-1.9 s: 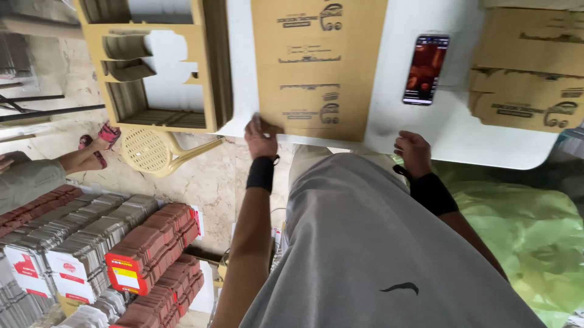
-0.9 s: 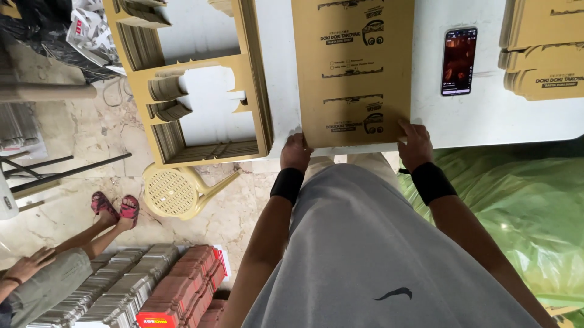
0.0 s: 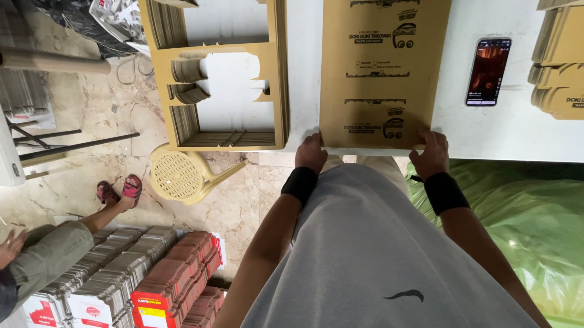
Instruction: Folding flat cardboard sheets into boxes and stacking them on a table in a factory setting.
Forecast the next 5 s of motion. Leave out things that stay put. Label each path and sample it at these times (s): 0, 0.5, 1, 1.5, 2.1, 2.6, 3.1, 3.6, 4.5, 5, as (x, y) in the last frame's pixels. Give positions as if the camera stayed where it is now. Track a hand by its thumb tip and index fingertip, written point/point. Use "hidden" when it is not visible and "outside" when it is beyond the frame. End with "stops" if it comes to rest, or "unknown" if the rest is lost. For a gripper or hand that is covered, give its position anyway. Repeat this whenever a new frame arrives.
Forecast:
bunch of printed brown cardboard sheets: (381, 75) (382, 74) (380, 85) (379, 86) (378, 85) (379, 84) (379, 83) (379, 79) (405, 40) (412, 23)
left hand: (325, 152)/(319, 143) (328, 149)/(320, 137) (325, 139)/(319, 139) (326, 138)/(320, 135) (329, 138)/(320, 128) (328, 137)/(318, 128) (336, 124)/(329, 125) (336, 122)/(330, 122) (327, 85)/(339, 97) (367, 48)/(361, 43)
right hand: (414, 153)/(421, 132) (414, 152)/(422, 133) (414, 153)/(421, 134) (413, 155)/(422, 134) (411, 155)/(422, 132) (412, 154)/(422, 132) (412, 154)/(422, 132) (430, 140)/(435, 126) (448, 103)/(450, 89) (476, 31)/(467, 45)

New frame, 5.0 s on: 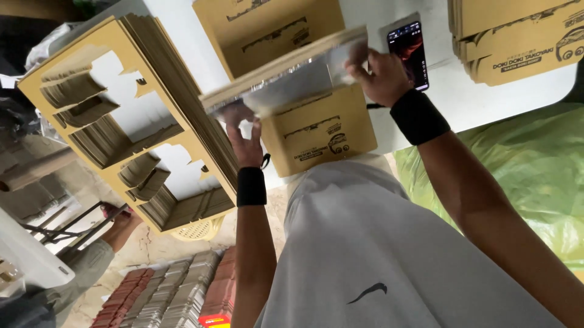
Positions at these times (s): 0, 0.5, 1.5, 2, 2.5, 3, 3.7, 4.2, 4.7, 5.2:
bunch of printed brown cardboard sheets: (287, 77) (271, 32) (264, 18) (261, 25) (297, 85) (295, 95) (300, 101) stops
left hand: (256, 117)/(249, 114) (237, 73)/(234, 75) (234, 64)/(216, 65) (228, 79)/(219, 75) (264, 154)/(270, 146) (279, 161)/(254, 150) (291, 184)/(265, 156) (292, 182)/(265, 158) (289, 180)/(268, 160) (278, 167)/(265, 157)
right hand: (349, 64)/(353, 68) (331, 11)/(340, 14) outside (338, 14)/(335, 12) (360, 128)/(372, 105) (362, 129)/(372, 104) (363, 157)/(359, 126) (363, 161)/(358, 128) (362, 157)/(359, 126) (363, 145)/(371, 119)

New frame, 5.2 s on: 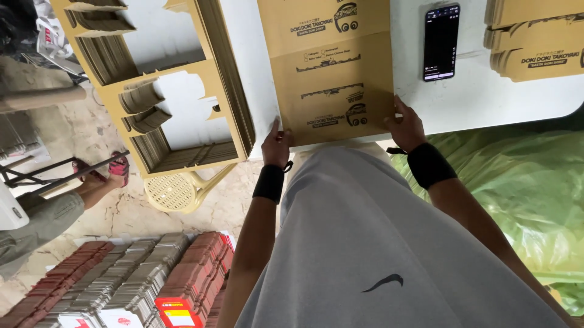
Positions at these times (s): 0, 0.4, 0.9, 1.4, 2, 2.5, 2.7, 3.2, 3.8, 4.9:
right hand: (383, 118)/(395, 94) (388, 118)/(396, 97) (388, 116)/(395, 97) (428, 100)/(435, 74) (430, 99)/(434, 71) (430, 99)/(437, 69) (435, 97)/(443, 68) (449, 97)/(447, 69) (449, 97)/(452, 72) (453, 93)/(449, 71)

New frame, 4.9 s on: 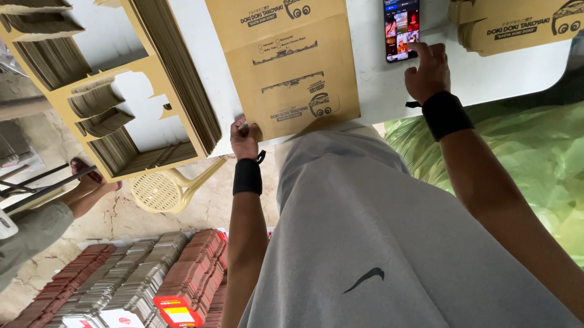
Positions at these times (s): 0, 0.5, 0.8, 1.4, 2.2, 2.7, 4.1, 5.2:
right hand: (416, 70)/(410, 45) (416, 68)/(411, 44) (414, 68)/(412, 39) (405, 66)/(410, 51) (409, 63)/(407, 34) (395, 75)/(405, 32) (393, 73)/(416, 29) (394, 74)/(405, 39)

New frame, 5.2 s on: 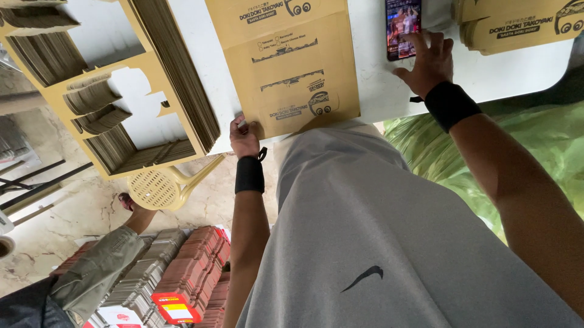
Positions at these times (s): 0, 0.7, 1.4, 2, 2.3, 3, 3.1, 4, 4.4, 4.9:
right hand: (395, 73)/(407, 37) (395, 72)/(408, 35) (395, 73)/(410, 31) (396, 73)/(412, 39) (394, 72)/(413, 36) (396, 72)/(414, 47) (395, 73)/(413, 47) stops

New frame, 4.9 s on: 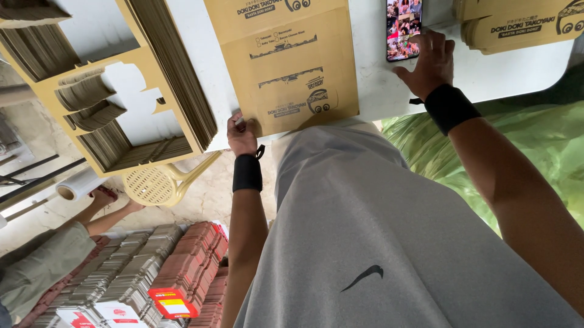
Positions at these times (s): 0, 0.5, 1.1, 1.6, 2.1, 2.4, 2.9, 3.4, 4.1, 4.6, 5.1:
right hand: (395, 70)/(414, 40) (396, 71)/(410, 36) (395, 70)/(410, 40) (397, 71)/(411, 40) (395, 71)/(411, 45) (396, 70)/(409, 34) (396, 70)/(410, 40) (396, 71)/(410, 42) (397, 69)/(409, 35) (396, 70)/(409, 41) (401, 73)/(410, 60)

